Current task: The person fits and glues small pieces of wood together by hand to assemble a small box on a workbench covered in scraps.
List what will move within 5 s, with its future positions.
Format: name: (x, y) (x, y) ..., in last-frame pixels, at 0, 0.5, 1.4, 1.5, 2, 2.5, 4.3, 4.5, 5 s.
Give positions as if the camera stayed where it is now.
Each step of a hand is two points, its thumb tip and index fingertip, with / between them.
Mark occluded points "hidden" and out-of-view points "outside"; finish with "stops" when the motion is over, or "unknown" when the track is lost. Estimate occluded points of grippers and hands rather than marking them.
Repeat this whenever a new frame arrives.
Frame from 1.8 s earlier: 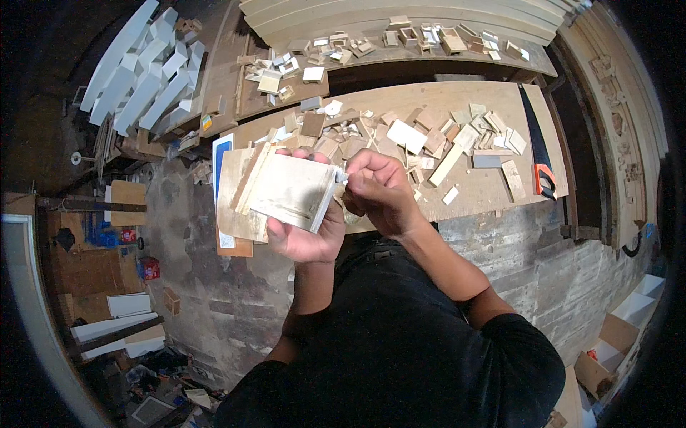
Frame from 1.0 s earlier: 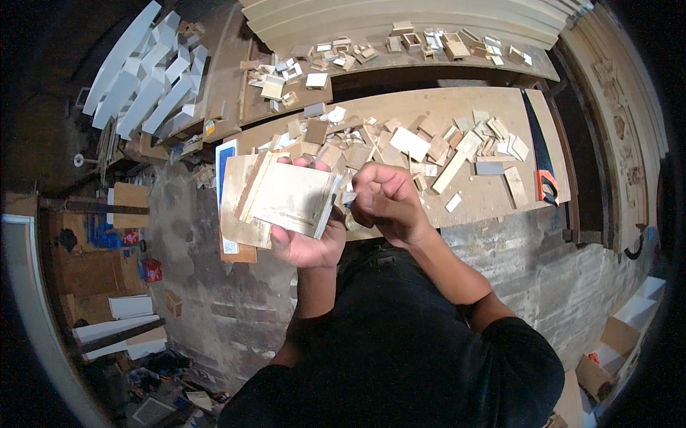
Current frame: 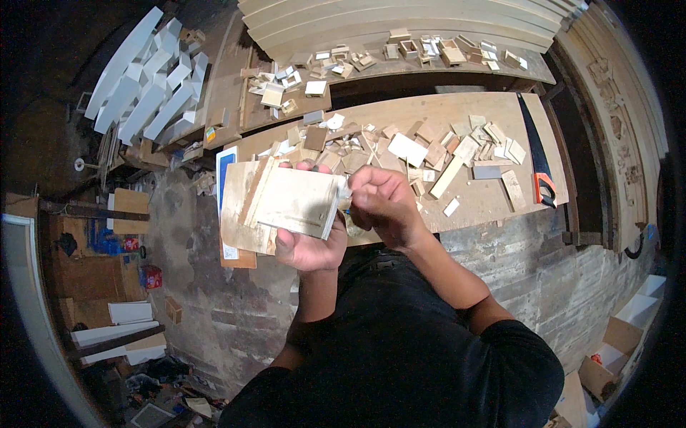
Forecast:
plywood box base with a thick end block: (295, 200) (290, 201) (290, 205) (288, 206) (279, 204) (260, 221) (352, 148) (348, 144) (378, 122)
small glue applicator stick: (344, 192) (336, 212) (336, 202) (328, 226) (318, 245) (365, 216) hidden hidden hidden
small rectangular pale wood piece: (451, 207) (451, 207) (451, 207) (451, 207) (451, 207) (451, 207) (462, 199) (465, 194) (502, 86)
left hand: (270, 237)/(286, 165) (277, 235)/(277, 167) (272, 240)/(274, 170) (274, 238)/(271, 169) (266, 237)/(263, 173) (254, 247)/(240, 199) (351, 169)/(326, 126) (346, 161)/(324, 122) (379, 139)/(347, 98)
right hand: (359, 193)/(354, 193) (348, 218)/(345, 217) (347, 202)/(345, 204) (338, 227)/(337, 224) (327, 241)/(329, 234) (374, 214)/(376, 214) (457, 217)/(457, 193) (459, 213)/(460, 189) (504, 135)/(468, 103)

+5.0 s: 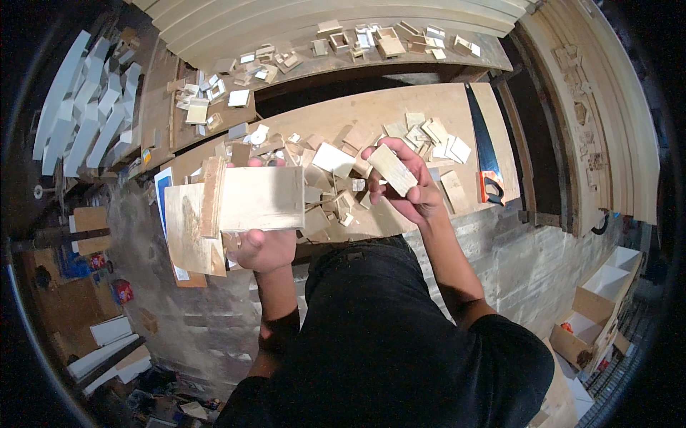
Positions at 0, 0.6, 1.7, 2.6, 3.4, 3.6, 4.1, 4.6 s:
plywood box base with a thick end block: (258, 198) hidden (245, 212) (245, 215) (265, 225) (269, 227) (286, 222) (292, 217)
small rectangular pale wood piece: (392, 170) (333, 174) (352, 142) (345, 145) (381, 187) (380, 192) (382, 227) (377, 243)
right hand: (413, 192)/(379, 139) (404, 179)/(369, 155) (362, 145)/(368, 137) (347, 143)/(349, 138) (357, 169)/(359, 157) (361, 179)/(353, 154) (367, 215)/(352, 177) (354, 247)/(337, 190)

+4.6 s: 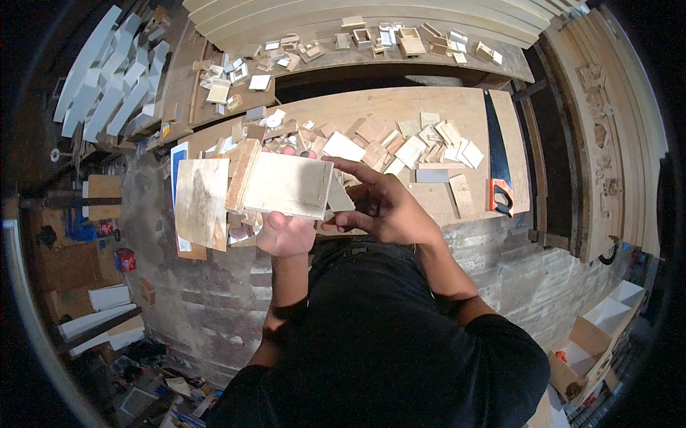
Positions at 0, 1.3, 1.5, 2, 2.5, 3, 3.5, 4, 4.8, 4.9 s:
plywood box base with a thick end block: (284, 184) (292, 167) (293, 163) (297, 156) (299, 157) (299, 162) (300, 165) (293, 163) (288, 155) (289, 154)
small rectangular pale wood piece: (339, 193) (351, 171) (349, 166) (352, 158) (351, 155) (352, 157) (353, 162) (347, 157) (340, 149) (341, 149)
left hand: (272, 213)/(265, 151) (286, 190)/(266, 140) (286, 188)/(271, 137) (295, 184)/(281, 132) (299, 180)/(284, 133) (305, 187)/(276, 139) (309, 192)/(271, 141) (293, 184)/(284, 143) (292, 173)/(281, 135) (294, 173)/(279, 135)
right hand: (341, 223)/(332, 166) (344, 204)/(353, 133) (343, 195)/(349, 133) (345, 182)/(348, 131) (344, 179)/(353, 131) (352, 186)/(354, 139) (348, 195)/(356, 140) (352, 181)/(352, 143) (343, 178)/(344, 139) (345, 178)/(345, 138)

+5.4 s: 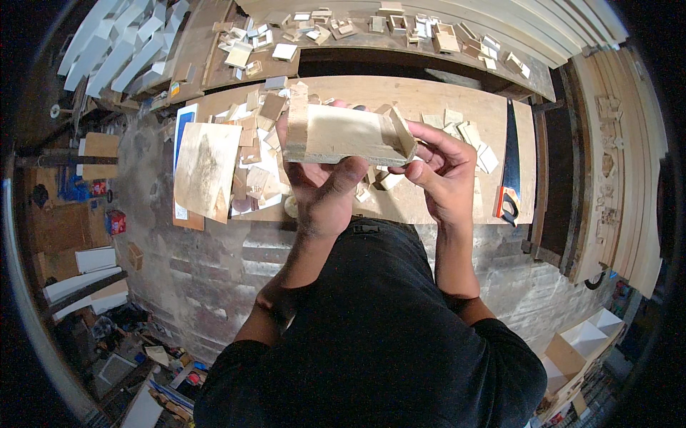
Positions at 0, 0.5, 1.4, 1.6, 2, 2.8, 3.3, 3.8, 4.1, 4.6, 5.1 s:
plywood box base with a thick end block: (345, 134) (344, 136) (338, 130) (342, 132) (346, 134) (357, 137) (359, 135) stops
small rectangular pale wood piece: (403, 133) (405, 135) (392, 123) (394, 125) (396, 129) (402, 137) (404, 135) stops
left hand: (358, 160)/(308, 108) (361, 164)/(299, 106) (346, 142)/(319, 112) (349, 145)/(323, 113) (356, 147)/(321, 114) (373, 147)/(330, 119) (375, 145)/(331, 120) stops
right hand: (403, 168)/(404, 124) (406, 173)/(406, 126) (396, 155)/(400, 126) (395, 157)/(399, 129) (405, 155)/(404, 125) (414, 145)/(395, 126) (417, 142)/(396, 123) (423, 142)/(400, 123) (420, 139)/(400, 119) (419, 137)/(397, 120) (417, 144)/(399, 130)

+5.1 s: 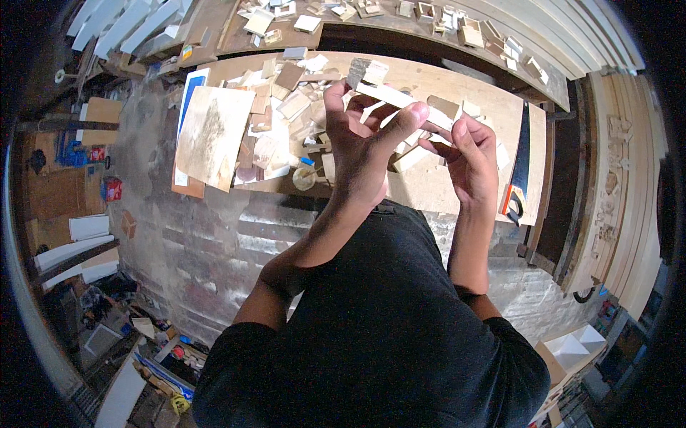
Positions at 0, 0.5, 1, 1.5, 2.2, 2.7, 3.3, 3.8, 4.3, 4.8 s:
plywood box base with a thick end block: (398, 98) (396, 107) (395, 107) (398, 118) (399, 113) (383, 101) (374, 99) (347, 96) (342, 98) (339, 98)
small rectangular pale wood piece: (443, 108) (453, 121) (454, 123) (460, 127) (459, 122) (443, 110) (428, 105) (404, 108) (395, 112) (397, 115)
left hand: (420, 110)/(368, 82) (418, 128)/(365, 79) (417, 137)/(362, 77) (420, 162)/(345, 76) (419, 151)/(353, 75) (397, 125)/(352, 71) (377, 120)/(358, 74) (336, 113)/(326, 67) (325, 114)/(325, 68) (324, 118)/(325, 71)
right hand: (456, 122)/(435, 107) (458, 144)/(443, 103) (455, 150)/(442, 105) (457, 169)/(454, 104) (448, 161)/(451, 104) (443, 138)/(441, 101) (430, 130)/(434, 98) (422, 154)/(458, 116) (389, 183)/(424, 128) (386, 185)/(432, 125)

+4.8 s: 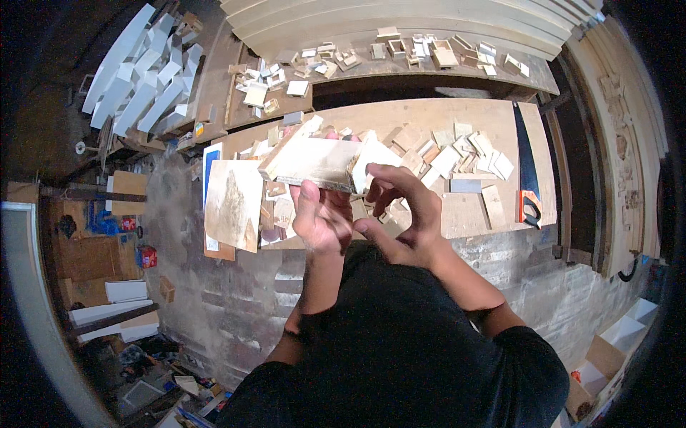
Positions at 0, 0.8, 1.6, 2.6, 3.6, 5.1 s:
plywood box base with a thick end block: (312, 162) (307, 172) (277, 190) (250, 181) (252, 214) (244, 215)
small rectangular pale wood piece: (362, 163) (356, 164) (310, 173) (279, 173) (280, 211) (275, 216)
left hand: (299, 181)/(301, 141) (307, 197)/(273, 152) (296, 212)/(232, 174) (257, 200)/(221, 165) (240, 229)/(237, 206) (242, 224)/(237, 204)
right hand: (359, 224)/(380, 165) (342, 232)/(364, 168) (305, 235)/(327, 170) (300, 211)/(320, 155) (388, 203)/(398, 191) (388, 211)/(387, 207)

